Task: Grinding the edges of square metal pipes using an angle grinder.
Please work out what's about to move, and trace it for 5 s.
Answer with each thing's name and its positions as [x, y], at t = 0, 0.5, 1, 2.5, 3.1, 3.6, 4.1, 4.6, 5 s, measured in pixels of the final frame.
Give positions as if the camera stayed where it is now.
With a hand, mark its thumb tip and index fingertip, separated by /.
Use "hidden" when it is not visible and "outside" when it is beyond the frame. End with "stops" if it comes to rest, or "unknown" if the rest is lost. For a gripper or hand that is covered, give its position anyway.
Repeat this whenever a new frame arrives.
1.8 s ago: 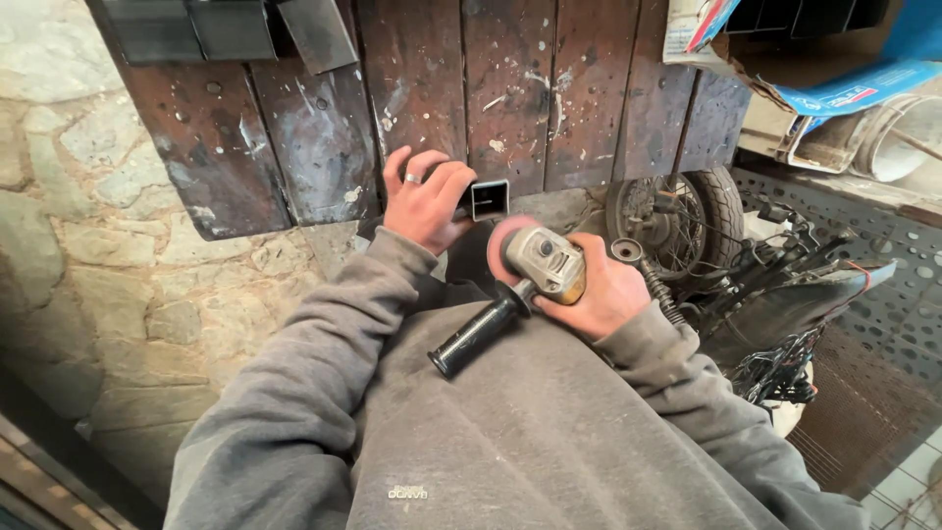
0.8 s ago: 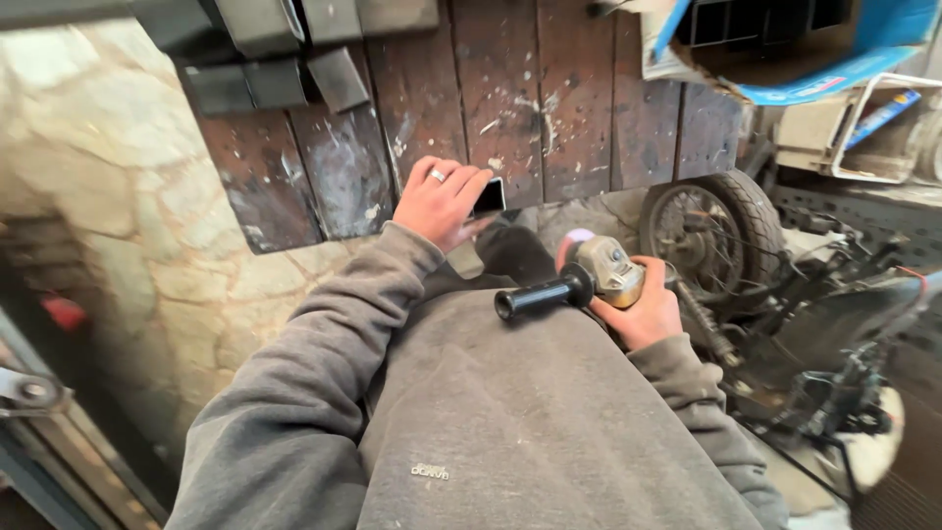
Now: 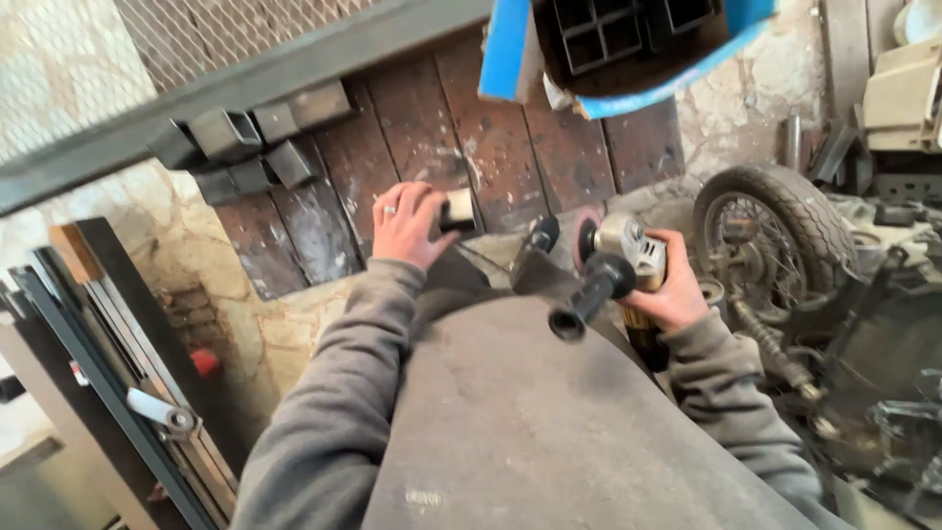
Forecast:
angle grinder with black side handle: [627, 256] [536, 244] [495, 218] [492, 199] [505, 251] [500, 221] [482, 189] [506, 254] [518, 240]
short square metal pipe: [455, 211] [452, 208] [447, 205] [438, 196] [440, 197] [434, 193] [433, 193] [432, 194] [429, 185]
left hand: [454, 241]/[443, 198] [456, 228]/[448, 188] [453, 226]/[445, 187] [438, 220]/[425, 177] [440, 220]/[426, 179] [440, 208]/[423, 166] [431, 218]/[421, 175] [430, 217]/[421, 172] [429, 199]/[413, 172]
right hand: [615, 288]/[645, 233] [531, 278]/[566, 217] [487, 249]/[525, 194] [482, 230]/[524, 176] [492, 280]/[532, 233] [485, 249]/[531, 204] [469, 219]/[508, 171] [493, 279]/[533, 237] [503, 266]/[549, 223]

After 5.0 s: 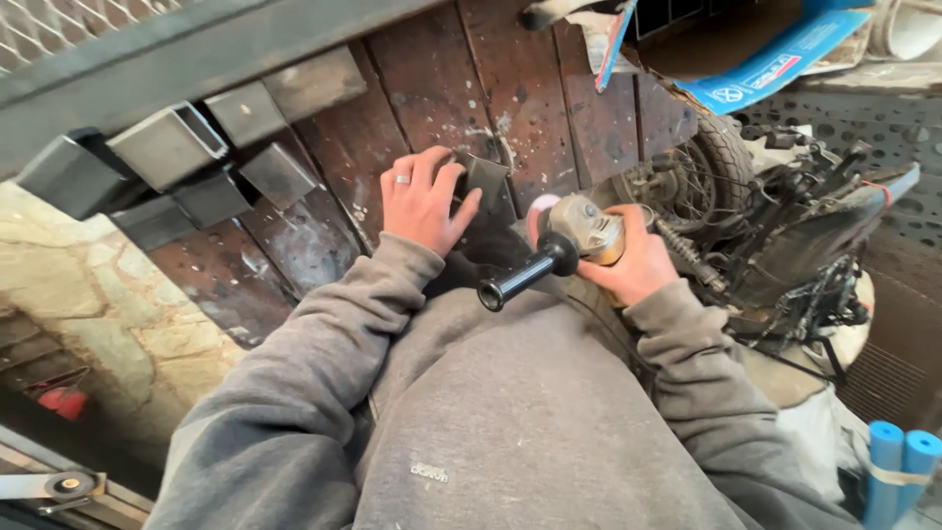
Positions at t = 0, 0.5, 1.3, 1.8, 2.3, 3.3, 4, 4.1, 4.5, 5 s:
angle grinder with black side handle: [583, 231] [522, 166] [592, 230] [552, 174] [575, 211] [715, 244] [671, 221] [667, 219] [545, 243] [503, 233]
short square metal pipe: [478, 181] [468, 186] [481, 181] [476, 172] [481, 171] [535, 152] [494, 189] [479, 192] [446, 207] [446, 208]
left hand: [476, 197]/[459, 168] [485, 205]/[463, 167] [488, 213]/[464, 175] [482, 198]/[463, 154] [487, 198]/[473, 148] [532, 173]/[547, 115] [490, 213]/[482, 176] [475, 217]/[464, 180] [446, 228]/[424, 189] [446, 229]/[433, 193]
right hand: [576, 263]/[611, 209] [525, 210]/[558, 132] [586, 266]/[621, 213] [547, 214]/[584, 144] [568, 248]/[604, 186] [700, 262]/[731, 238] [667, 257]/[698, 192] [662, 262]/[689, 192] [549, 279]/[569, 207] [505, 268]/[533, 198]

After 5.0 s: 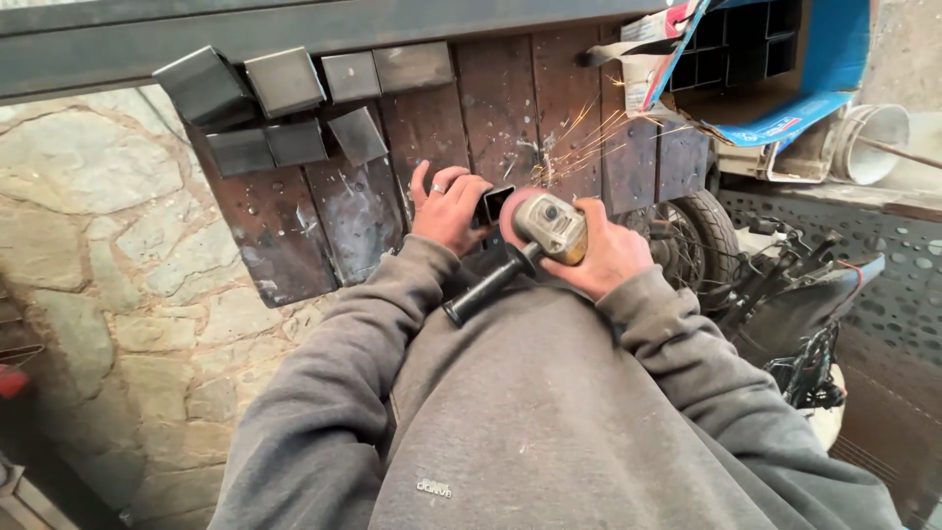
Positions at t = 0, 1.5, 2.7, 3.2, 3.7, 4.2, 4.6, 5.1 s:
angle grinder with black side handle: [548, 228] [567, 240] [593, 242] [555, 231] [569, 237] [569, 267] [564, 223] [576, 245]
short square metal pipe: [493, 206] [500, 210] [511, 216] [499, 217] [507, 220] [514, 215] stops
left hand: [487, 228]/[487, 188] [487, 228]/[487, 189] [498, 239]/[483, 209] [489, 234]/[502, 198] stops
right hand: [545, 261]/[579, 201] [562, 276]/[595, 217] [585, 273]/[623, 222] [552, 266]/[586, 208] [563, 271]/[603, 215] [570, 300]/[603, 243] [559, 258]/[597, 201] [571, 280]/[606, 226]

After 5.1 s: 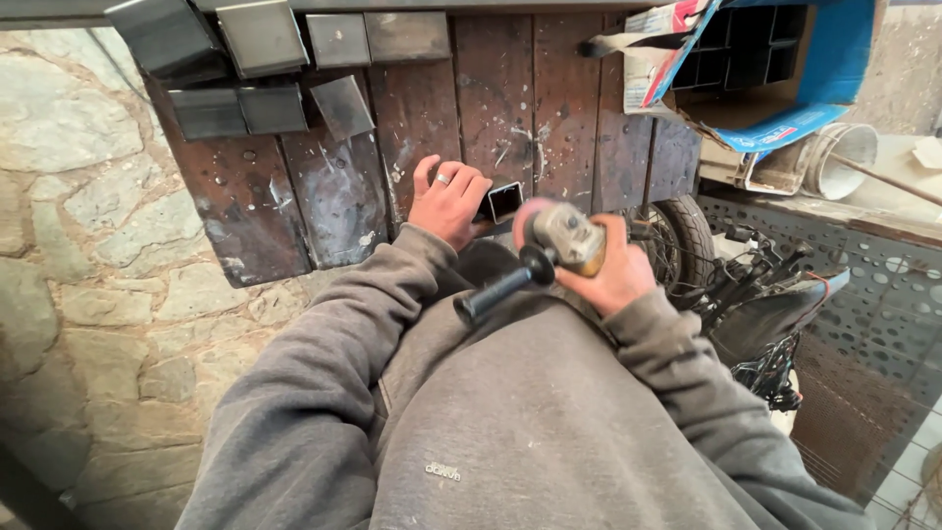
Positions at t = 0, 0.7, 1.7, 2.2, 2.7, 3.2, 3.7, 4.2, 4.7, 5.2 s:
angle grinder with black side handle: [564, 240] [571, 255] [557, 218] [569, 261] [561, 246] [566, 216] [569, 220] [570, 248] [566, 252] [566, 233]
right hand: [556, 275]/[595, 222] [562, 286]/[601, 234] [550, 252]/[590, 197] [558, 296]/[598, 244] [555, 279]/[593, 223] [561, 247]/[585, 198] [565, 248]/[589, 203] [567, 279]/[589, 229] [567, 280]/[584, 235] [567, 256]/[574, 218]

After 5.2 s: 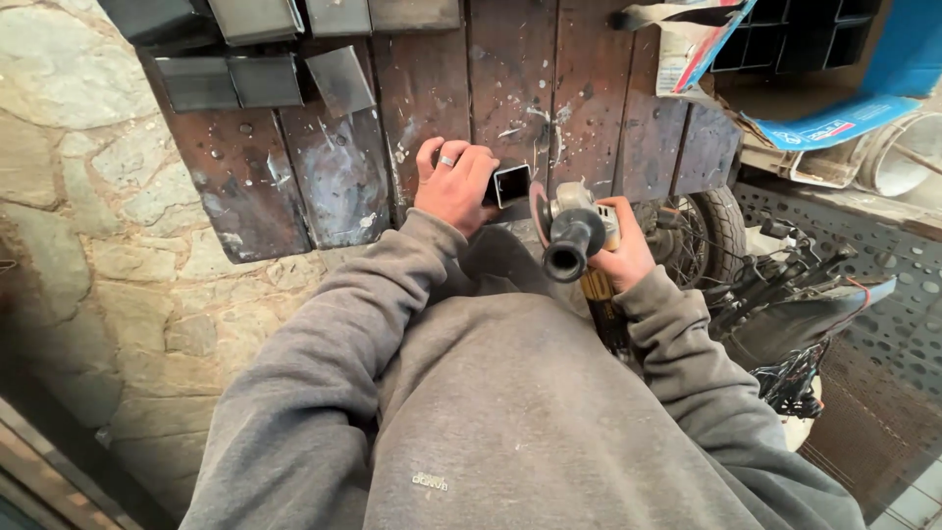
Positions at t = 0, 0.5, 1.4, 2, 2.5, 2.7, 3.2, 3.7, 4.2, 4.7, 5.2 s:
angle grinder with black side handle: [581, 224] [591, 222] [572, 222] [567, 219] [568, 213] [556, 207] [562, 221] [570, 242] [573, 239] [560, 235] [557, 240]
left hand: [497, 204]/[494, 164] [488, 205]/[494, 142] [487, 198]/[488, 162] [484, 198]/[483, 166] [491, 200]/[481, 166] [494, 197]/[481, 167] [492, 194]/[481, 169] [499, 203]/[482, 167] [482, 213]/[473, 185] [483, 202]/[496, 162] [480, 206]/[492, 163]
right hand: [580, 249]/[592, 208] [592, 234]/[596, 208] [573, 248]/[582, 203] [564, 243]/[581, 198] [563, 251]/[601, 187] [552, 245]/[589, 183] [556, 262]/[595, 197] [561, 278]/[598, 219] [561, 271]/[602, 218] [549, 269]/[584, 215] [553, 270]/[572, 224]

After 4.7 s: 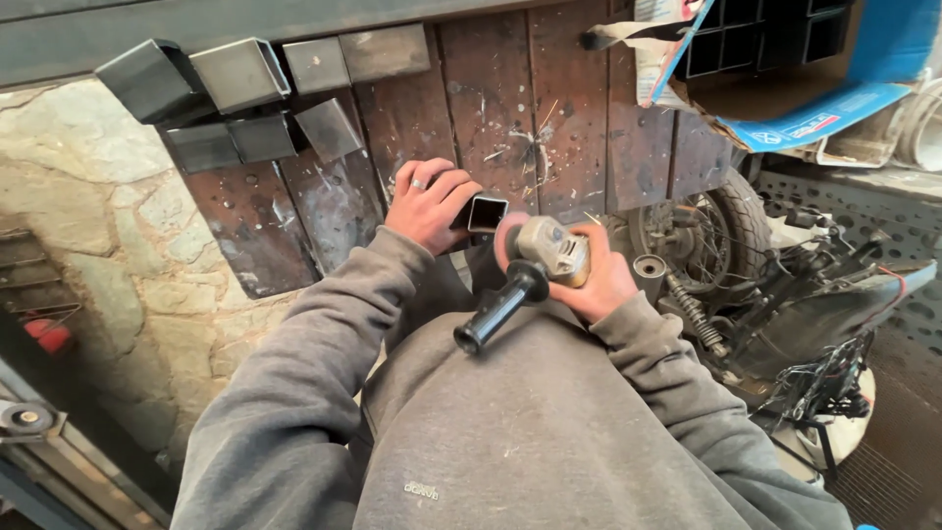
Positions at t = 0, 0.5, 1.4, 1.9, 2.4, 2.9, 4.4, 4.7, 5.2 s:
angle grinder with black side handle: [549, 252] [550, 255] [548, 250] [559, 254] [544, 248] [531, 263] [553, 261] [558, 242] [540, 204]
right hand: [540, 286]/[572, 231] [547, 285]/[564, 239] [545, 270]/[558, 227] [553, 285]/[573, 237] [539, 279]/[562, 232] [532, 292]/[550, 243] [545, 294]/[582, 237] [552, 277]/[591, 221] [534, 241]/[568, 182]

